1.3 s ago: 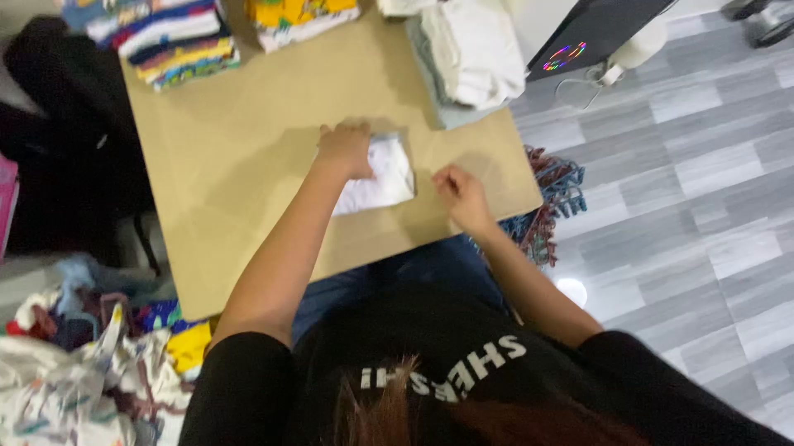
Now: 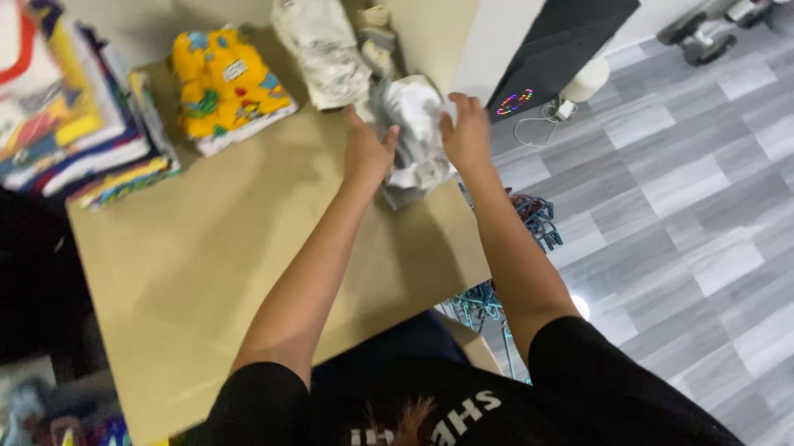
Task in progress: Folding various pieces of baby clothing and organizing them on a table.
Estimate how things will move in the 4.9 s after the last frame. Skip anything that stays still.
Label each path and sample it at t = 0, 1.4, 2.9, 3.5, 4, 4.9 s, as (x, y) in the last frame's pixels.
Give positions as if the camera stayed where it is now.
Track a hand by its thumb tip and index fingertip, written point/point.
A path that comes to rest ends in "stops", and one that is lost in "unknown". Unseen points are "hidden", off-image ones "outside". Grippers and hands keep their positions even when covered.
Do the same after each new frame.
small folded white garment: (416, 126) hidden (387, 129) stops
whale-print baby pants with yellow cuffs: hidden outside (212, 318) (85, 362) (283, 234) (278, 233)
left hand: (395, 129)/(343, 105) outside (161, 294)/(161, 292) outside (288, 251)/(254, 226) (192, 382)/(184, 348)
right hand: (441, 117)/(447, 97) outside (293, 269)/(300, 254) (143, 372)/(119, 355) (378, 212)/(379, 198) (383, 244)/(378, 225)

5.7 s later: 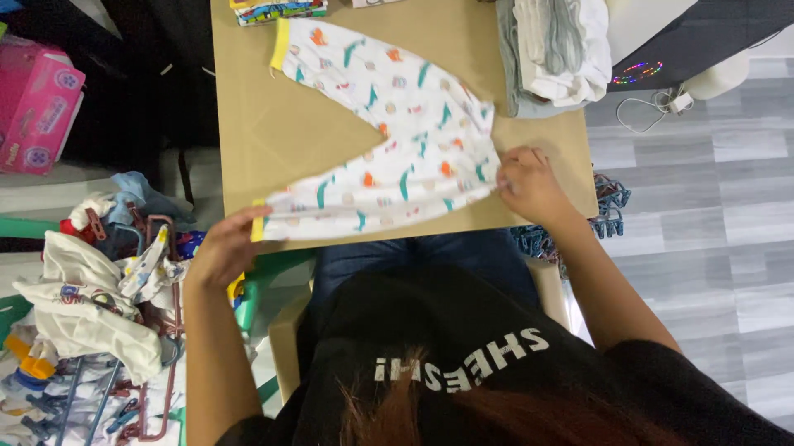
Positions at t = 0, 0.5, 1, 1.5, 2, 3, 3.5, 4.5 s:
whale-print baby pants with yellow cuffs: (399, 139) (392, 128) (404, 114) (405, 115) (385, 147) (372, 167) (390, 166) (373, 165)
left hand: (256, 238)/(266, 212) (283, 57)/(281, 56) (310, 36)/(303, 31) (312, 42)/(298, 37) (278, 123)/(259, 116) (288, 172)/(276, 139) (416, 195)/(404, 151) (400, 179)/(410, 157)
right hand: (504, 186)/(503, 181) (515, 139)/(513, 139) (517, 129)/(520, 132) (518, 130)/(525, 127) (445, 182)/(446, 145) (467, 158)/(483, 140) (461, 152)/(475, 145) (405, 167)/(431, 111)

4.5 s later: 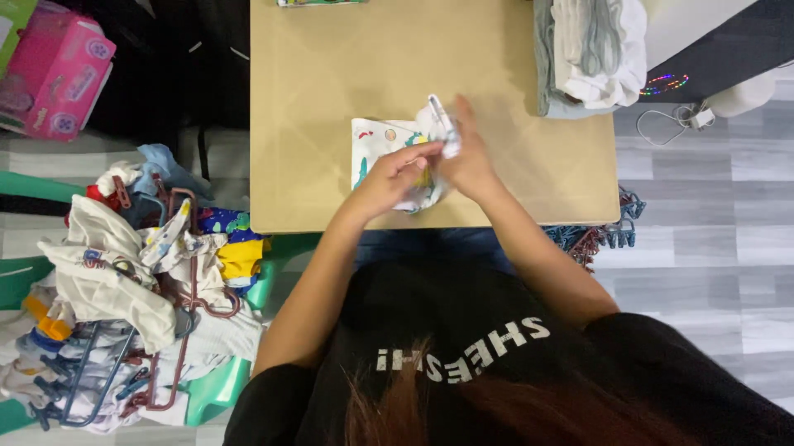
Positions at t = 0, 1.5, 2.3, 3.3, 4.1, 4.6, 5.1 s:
whale-print baby pants with yellow cuffs: (397, 151) (432, 163) (409, 159) (408, 181) (406, 183) (407, 171) (400, 175)
left hand: (426, 167)/(437, 145) (432, 170)/(426, 148) (450, 203)/(447, 187) (403, 149)/(398, 139) (413, 138)/(399, 134) (416, 187)/(391, 146) (389, 178)/(373, 169)
right hand: (430, 156)/(461, 101) (474, 150)/(485, 119) (440, 135)/(444, 133) (424, 149)/(432, 147) (417, 140)/(425, 138) (422, 137)/(438, 137) (409, 173)/(416, 158)

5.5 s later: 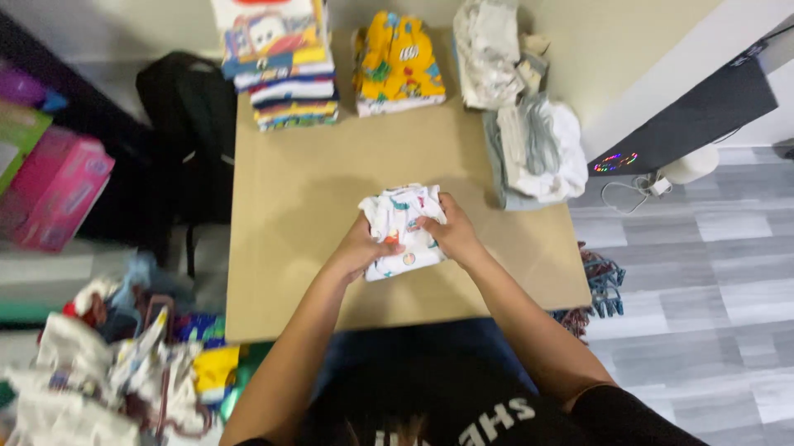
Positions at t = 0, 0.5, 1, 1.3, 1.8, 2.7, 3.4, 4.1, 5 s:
whale-print baby pants with yellow cuffs: (403, 229) (399, 80) (389, 85) stops
white baby shorts with cartoon print: (68, 384) (68, 384) (68, 384) (68, 384) (126, 340) (137, 328) (315, 308) (397, 209) (381, 237)
left hand: (402, 246)/(391, 204) (381, 72)/(362, 58) (400, 128)/(395, 95) (343, 239)/(332, 212) (178, 406)/(139, 407) (136, 402)/(98, 414) (204, 400)/(223, 376) (298, 217)/(297, 216) (368, 256)/(372, 248)
right hand: (419, 218)/(427, 200) (424, 74)/(437, 57) (423, 111)/(430, 75) (353, 234)/(335, 208) (240, 387)/(214, 385) (244, 399)/(231, 395) (234, 367)/(210, 326) (466, 177)/(462, 164) (426, 291)/(425, 274)

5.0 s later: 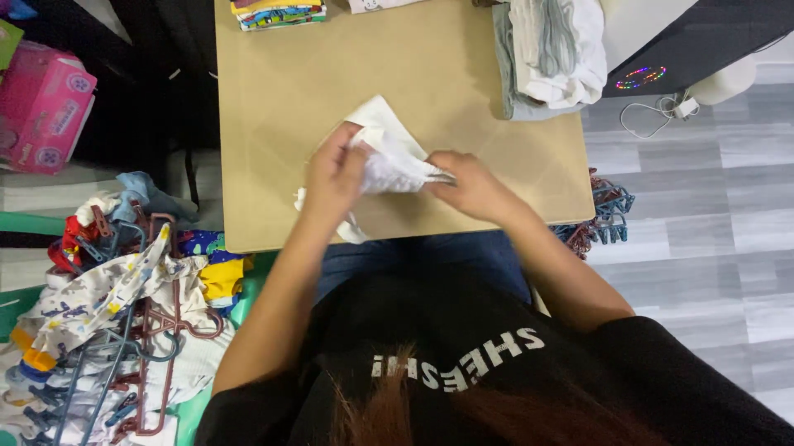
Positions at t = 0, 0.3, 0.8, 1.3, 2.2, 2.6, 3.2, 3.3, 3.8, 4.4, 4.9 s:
white baby shorts with cartoon print: (382, 155) (403, 157) (422, 160) (412, 180) (421, 151) (411, 164) (399, 163) (398, 176) (402, 173) (390, 170) (411, 188)
left hand: (364, 148)/(368, 140) (323, 115)/(333, 119) (386, 204)/(406, 189) (389, 139)/(388, 134) (405, 172)/(419, 143) (370, 142)/(365, 140) (365, 223)/(375, 216) (371, 240)/(377, 236) (369, 143)/(346, 125) (361, 225)/(383, 209) (376, 191)/(379, 183)
right hand: (427, 190)/(426, 173) (473, 141)/(460, 99) (508, 108)/(483, 107) (451, 128)/(439, 138) (432, 174)/(442, 149) (447, 136)/(457, 111) (443, 226)/(428, 221) (444, 240)/(427, 230) (447, 230)/(415, 221) (447, 229)/(417, 215) (445, 179)/(444, 188)

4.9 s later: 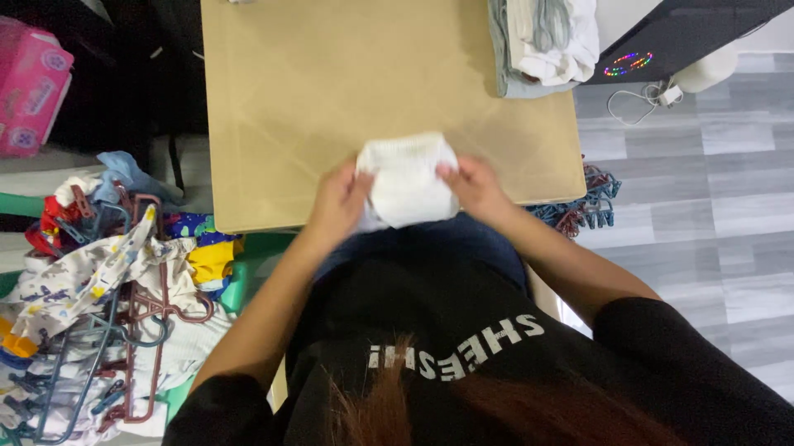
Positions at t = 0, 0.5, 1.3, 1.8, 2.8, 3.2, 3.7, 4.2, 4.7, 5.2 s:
white baby shorts with cartoon print: (406, 181) (402, 84) (389, 148) (359, 147) (357, 158) (349, 161) (362, 162) (373, 156) (385, 113) (375, 159)
left hand: (371, 183)/(374, 174) (369, 124)/(382, 104) (360, 135)/(357, 143) (273, 130)/(283, 131) (313, 180)/(302, 176) (287, 177)/(275, 168) (294, 223)/(318, 207) (325, 214)/(340, 201) (323, 59)/(327, 83) (360, 203)/(358, 196)
right hand: (440, 171)/(439, 181) (457, 123)/(448, 98) (418, 132)/(428, 139) (345, 205)/(340, 191) (404, 83)/(406, 79) (378, 89)/(379, 68) (413, 140)/(410, 106) (387, 214)/(361, 205) (416, 78)/(415, 80) (426, 191)/(410, 178)

